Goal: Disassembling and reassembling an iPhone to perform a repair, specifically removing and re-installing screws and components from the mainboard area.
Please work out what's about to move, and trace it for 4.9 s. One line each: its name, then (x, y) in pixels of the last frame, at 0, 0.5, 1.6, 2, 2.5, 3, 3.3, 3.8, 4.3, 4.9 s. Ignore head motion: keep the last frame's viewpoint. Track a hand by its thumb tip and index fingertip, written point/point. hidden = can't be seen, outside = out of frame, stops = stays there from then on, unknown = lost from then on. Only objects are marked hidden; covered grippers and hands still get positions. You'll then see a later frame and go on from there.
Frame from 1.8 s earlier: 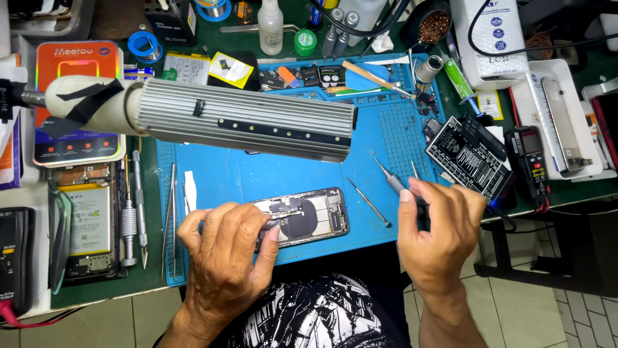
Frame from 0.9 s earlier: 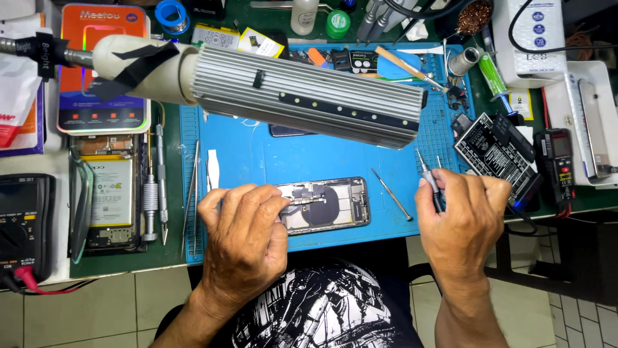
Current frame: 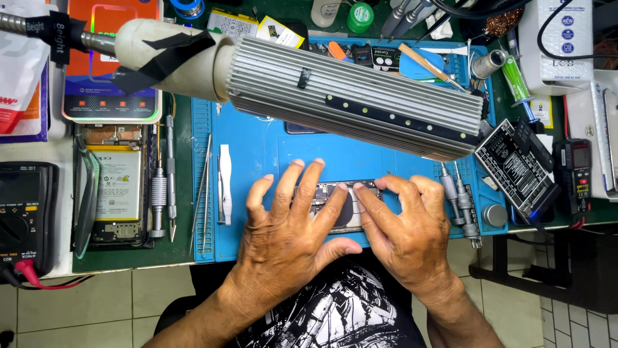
left hand: (362, 248)/(339, 189) (365, 240)/(339, 189) (374, 258)/(352, 188) (336, 235)/(317, 212) (294, 220)/(312, 195) (296, 219)/(311, 194) (297, 216)/(309, 192) (294, 213)/(312, 190) (309, 221)/(324, 199) (348, 227)/(326, 195)
right hand: (363, 198)/(359, 187) (363, 197)/(358, 184) (364, 199)/(361, 181) (362, 197)/(357, 182) (360, 195)/(355, 183) (344, 208)/(337, 190) (341, 207)/(335, 191) (339, 204)/(334, 187) (363, 209)/(362, 198) (451, 182)/(458, 179)

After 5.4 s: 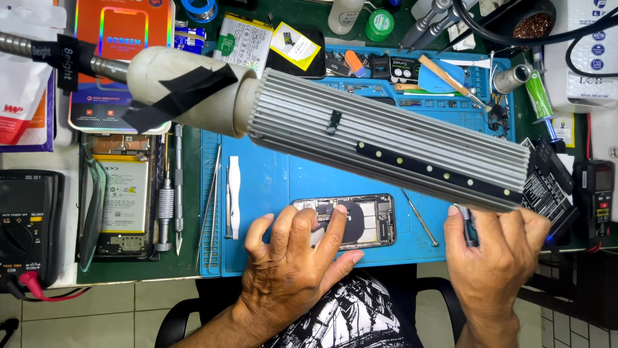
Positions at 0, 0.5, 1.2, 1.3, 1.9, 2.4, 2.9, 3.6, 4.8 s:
silver precision screwdriver with ribbed grip: (468, 224) (468, 224) (468, 224) (468, 224) (468, 224) (488, 217) (487, 215) (501, 209) (505, 241)
left hand: (363, 251)/(337, 212) (364, 247)/(339, 209) (358, 249)/(339, 215) (354, 255)/(332, 223) (324, 240)/(329, 211) (338, 242)/(335, 211) (344, 244)/(338, 212) stops
right hand: (459, 204)/(466, 206) (454, 203)/(480, 200) (457, 210)/(474, 211) (458, 209)/(473, 208) (491, 219)/(488, 214) (478, 219)/(489, 211) (479, 217)/(492, 208) (491, 210)/(509, 205) (496, 237)/(505, 219)

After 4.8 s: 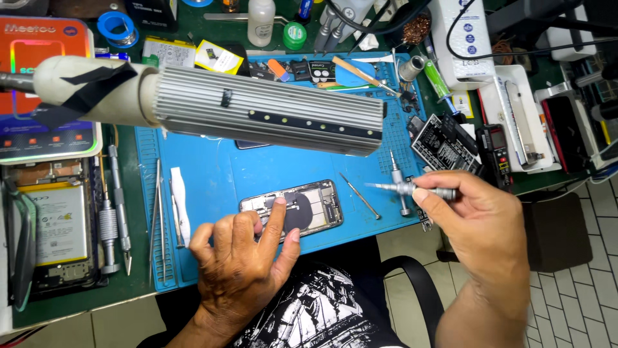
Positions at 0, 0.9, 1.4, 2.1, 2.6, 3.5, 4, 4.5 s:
silver precision screwdriver with ribbed grip: (411, 189) (392, 196) (392, 194) (393, 193) (394, 188) (408, 177) (415, 171) (322, 168)
left hand: (293, 229)/(279, 204) (249, 231)/(262, 207) (256, 226)/(268, 200) (260, 226)/(275, 202) (262, 225)/(276, 201) (266, 224)/(280, 200) (267, 223)/(278, 201) (271, 219)/(268, 183)
right hand: (417, 196)/(421, 179) (395, 193)/(402, 175) (392, 191)/(402, 173) (387, 201)/(401, 176) (387, 194)/(409, 173) (388, 163)/(405, 153) (386, 159)/(408, 153) (324, 170)/(340, 156)

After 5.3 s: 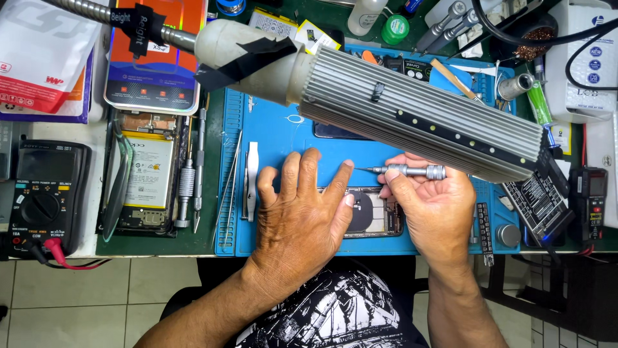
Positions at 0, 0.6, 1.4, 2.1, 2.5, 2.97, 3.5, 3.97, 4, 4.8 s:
silver precision screwdriver with ribbed grip: (403, 171) (404, 189) (388, 187) (388, 187) (389, 189) (382, 183) (370, 186) (359, 188) stops
left hand: (350, 198)/(347, 164) (365, 225)/(335, 188) (353, 231)/(336, 203) stops
right hand: (387, 170)/(393, 163) (394, 185)/(411, 173) (381, 181)/(396, 175) (382, 178)/(397, 175) (377, 185)/(399, 175) (361, 182)/(382, 172) (344, 192)/(373, 179) (345, 191)/(363, 187) (343, 190)/(366, 190) (349, 193)/(339, 158)

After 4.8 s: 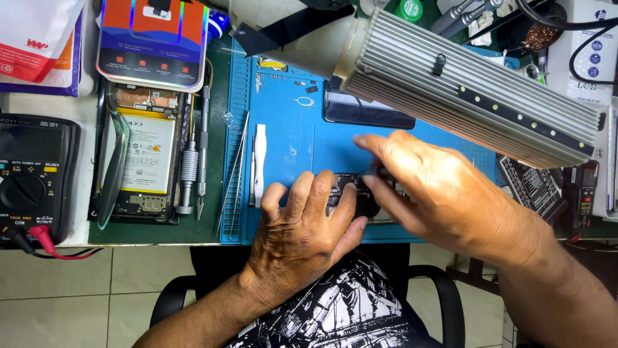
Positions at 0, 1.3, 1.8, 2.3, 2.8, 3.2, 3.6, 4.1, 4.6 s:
silver precision screwdriver with ribbed grip: (377, 174) hidden (388, 170) (457, 155) (415, 157) (415, 156) (400, 180) (387, 180) (385, 179)
right hand: (367, 180)/(360, 142) (355, 177)/(384, 169) (375, 179)/(381, 151) (446, 153)/(455, 149) (398, 158)/(409, 150) (397, 156)/(407, 150) (383, 182)/(402, 170) (370, 179)/(388, 171) (367, 180)/(386, 171)

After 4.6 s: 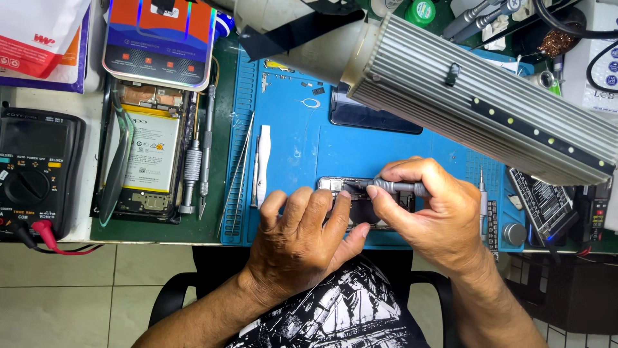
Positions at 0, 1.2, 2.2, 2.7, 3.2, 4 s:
silver precision screwdriver with ribbed grip: (389, 187) (389, 183) (382, 182) (378, 181) (388, 176) (409, 177)
right hand: (371, 186)/(391, 178) (372, 183)/(388, 176) (370, 180)/(392, 193) (367, 182)/(378, 180) (368, 180)/(381, 173) (387, 177)/(403, 169)

